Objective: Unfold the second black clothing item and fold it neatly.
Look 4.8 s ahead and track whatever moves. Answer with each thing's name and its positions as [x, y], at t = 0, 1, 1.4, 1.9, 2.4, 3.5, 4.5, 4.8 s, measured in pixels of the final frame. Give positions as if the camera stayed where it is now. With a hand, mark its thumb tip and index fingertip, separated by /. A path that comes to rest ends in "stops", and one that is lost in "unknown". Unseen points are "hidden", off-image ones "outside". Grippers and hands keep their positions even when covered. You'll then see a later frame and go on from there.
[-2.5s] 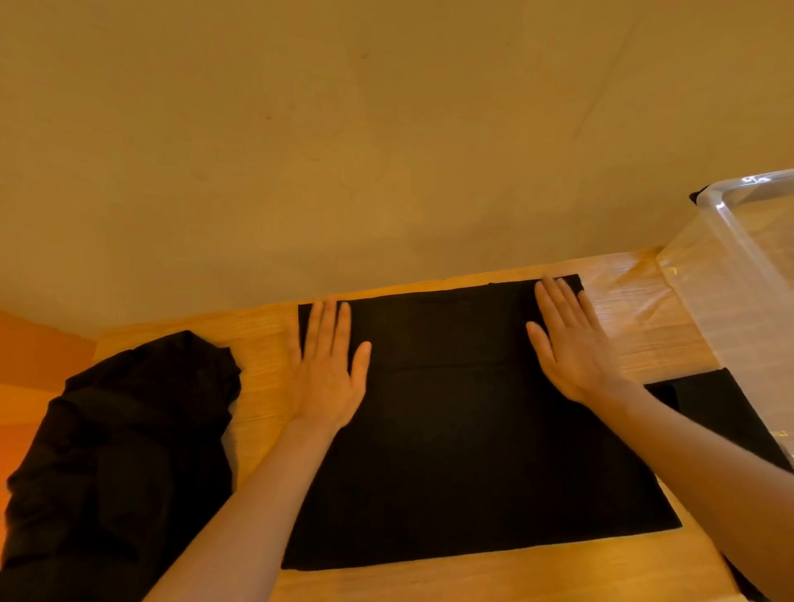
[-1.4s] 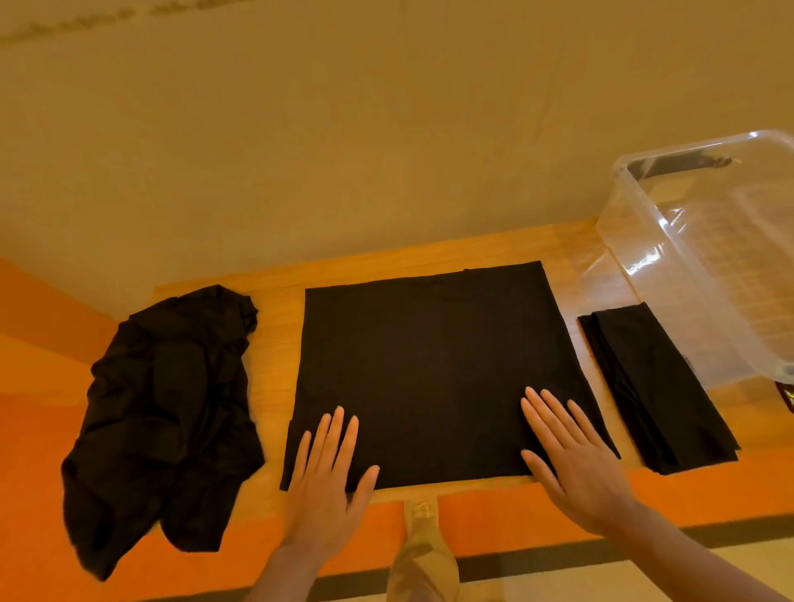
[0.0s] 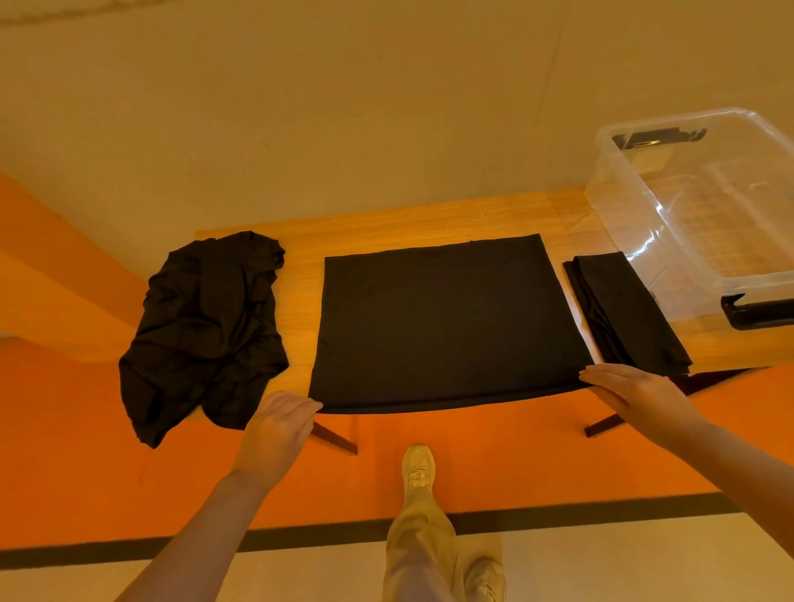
black garment: [444, 325] [439, 299] [437, 285] [431, 277] [425, 255] [421, 253] [429, 276] [428, 276]
left hand: [314, 420]/[319, 408] [302, 253]/[301, 246] [315, 221]/[314, 223] [404, 224]/[400, 224] [418, 250]/[419, 240] [410, 251]/[409, 251] [420, 240]/[413, 240] [432, 231]/[438, 232]
right hand: [599, 396]/[580, 375] [568, 236]/[566, 233] [541, 202]/[540, 201] [454, 227]/[454, 225] [425, 246]/[421, 241] [413, 262]/[408, 247] [422, 265]/[421, 251] [437, 246]/[436, 243]

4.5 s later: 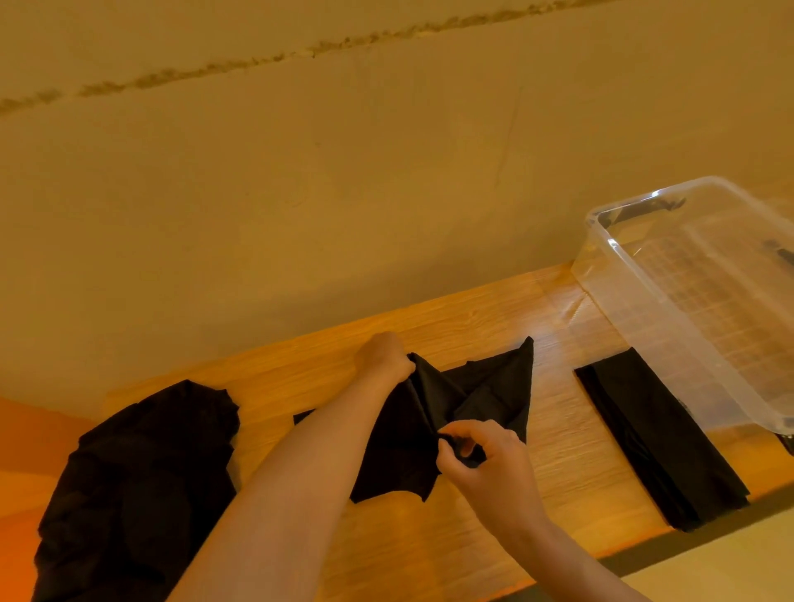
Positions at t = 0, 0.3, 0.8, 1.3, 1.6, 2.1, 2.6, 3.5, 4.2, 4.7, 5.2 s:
black garment: [428, 412] [431, 419] [439, 390] [440, 393] [446, 367] [423, 289] [380, 265] [411, 396] [453, 458] stops
left hand: [408, 365]/[399, 365] [421, 352]/[426, 349] [380, 321]/[374, 320] [376, 334]/[370, 337] [361, 317]/[353, 314] [282, 210]/[293, 215] [274, 169]/[255, 191] [378, 507]/[374, 501] [445, 495]/[421, 453] [477, 545]/[446, 494] [431, 458]/[393, 418]
right hand: [436, 448]/[432, 432] [462, 445]/[455, 432] [523, 403]/[524, 385] [525, 381]/[527, 370] [550, 330]/[551, 325] [547, 184]/[542, 175] [474, 125]/[467, 127] [519, 464]/[504, 451] [457, 488]/[442, 446] [485, 535]/[479, 479] [466, 438]/[474, 387]

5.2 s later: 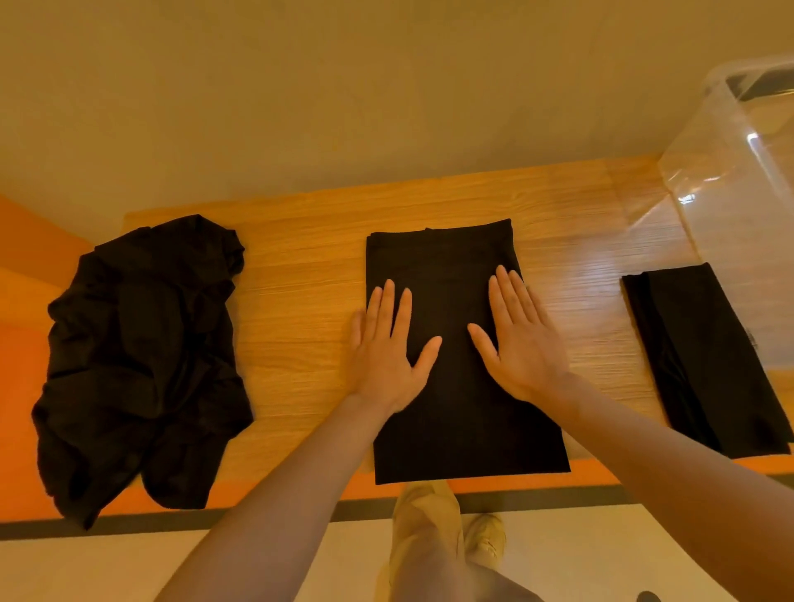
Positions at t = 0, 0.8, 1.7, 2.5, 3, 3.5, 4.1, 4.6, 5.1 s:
black garment: [453, 354] [453, 354] [453, 354] [471, 338] [467, 324] stops
left hand: [430, 334]/[399, 288] [412, 264]/[386, 228] [379, 483]/[410, 444] [390, 418]/[399, 402] [389, 330]/[388, 324] [417, 339]/[413, 316] [458, 386]/[428, 331] [420, 286]/[404, 249] [402, 256]/[395, 249]
right hand: [473, 321]/[497, 274] [489, 254]/[511, 216] [563, 468]/[534, 430] [580, 395]/[578, 390] [544, 316]/[545, 319] [525, 342]/[534, 311] [498, 375]/[531, 321] [499, 300]/[504, 261] [499, 259]/[506, 236]

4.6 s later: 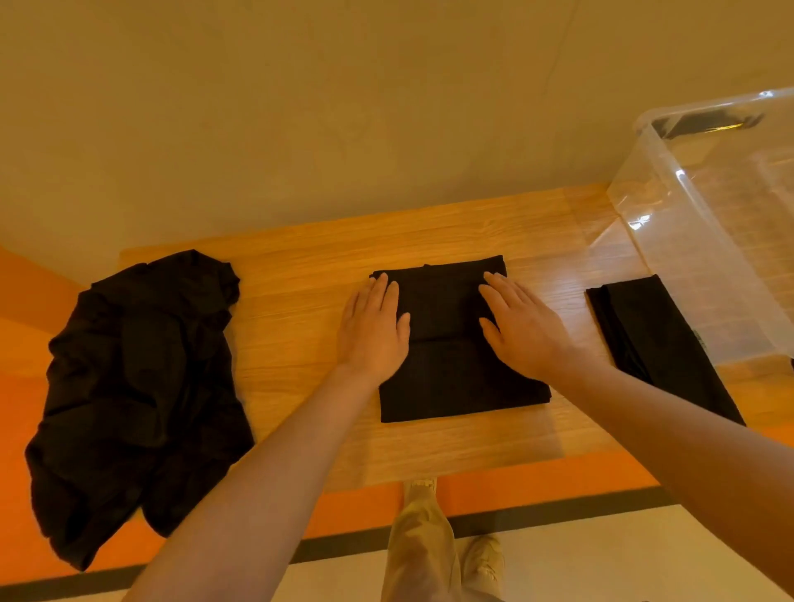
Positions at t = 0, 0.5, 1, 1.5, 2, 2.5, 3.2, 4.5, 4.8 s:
black garment: [450, 341] [454, 339] [457, 336] [461, 374] [461, 382] [459, 379] [466, 357] [584, 223] [588, 222]
left hand: [408, 305]/[391, 273] [389, 279]/[382, 274] [392, 282]/[385, 277] [387, 408]/[400, 402] [405, 395]/[411, 384] [440, 389]/[414, 340] [434, 389]/[436, 355] [546, 227]/[567, 212] [559, 227]/[578, 215]
right hand: [480, 315]/[481, 280] [477, 278]/[482, 258] [487, 276]/[483, 253] [537, 393]/[527, 376] [517, 388]/[511, 369] [490, 387]/[511, 335] [484, 398]/[483, 360] [565, 269]/[579, 233] [581, 272]/[594, 234]

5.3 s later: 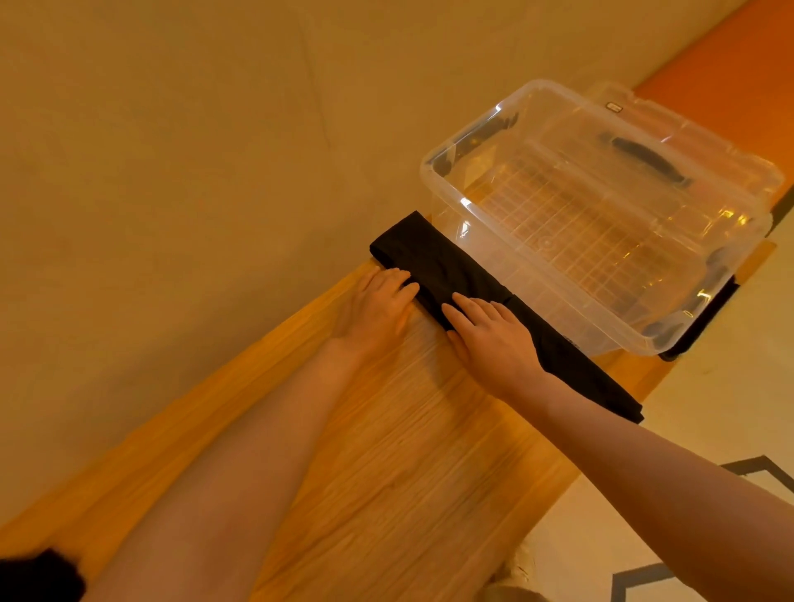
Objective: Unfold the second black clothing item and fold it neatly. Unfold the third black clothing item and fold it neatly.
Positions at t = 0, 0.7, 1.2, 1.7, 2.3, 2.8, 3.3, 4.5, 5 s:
black T-shirt: [40, 580] [40, 580] [40, 580] [40, 580] [40, 580] outside outside outside outside
left hand: [400, 311]/[408, 289] [339, 562]/[321, 523] outside outside outside outside outside outside outside
right hand: [453, 337]/[446, 306] [417, 479]/[379, 445] outside outside outside outside outside outside outside

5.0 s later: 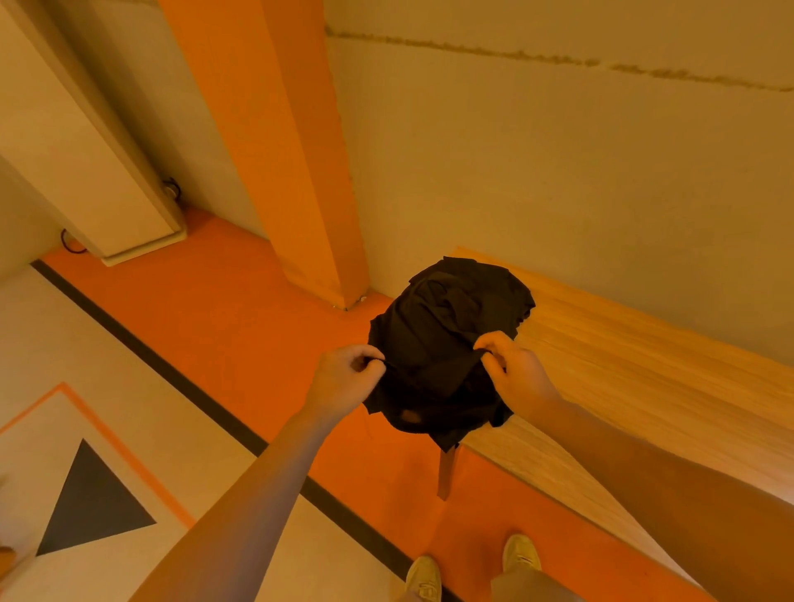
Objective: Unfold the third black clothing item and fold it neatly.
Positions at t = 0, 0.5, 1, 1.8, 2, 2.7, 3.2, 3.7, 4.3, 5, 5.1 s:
black T-shirt: [437, 357] [448, 358] [433, 355] [429, 355] [426, 357] [443, 358] [452, 356] [552, 251] [749, 135] outside outside
left hand: [377, 360]/[387, 357] [411, 327]/[423, 326] [330, 342]/[336, 338] [358, 368]/[367, 355] [378, 365]/[373, 368] [417, 350]/[421, 345] [471, 282]/[474, 284] [698, 32]/[690, 45] outside outside outside
right hand: [483, 352]/[473, 350] [471, 349]/[460, 335] [488, 358]/[478, 352] [465, 362]/[453, 353] [454, 355]/[448, 347] [465, 354]/[455, 341] [504, 304]/[493, 303] [714, 75]/[692, 77] outside outside outside

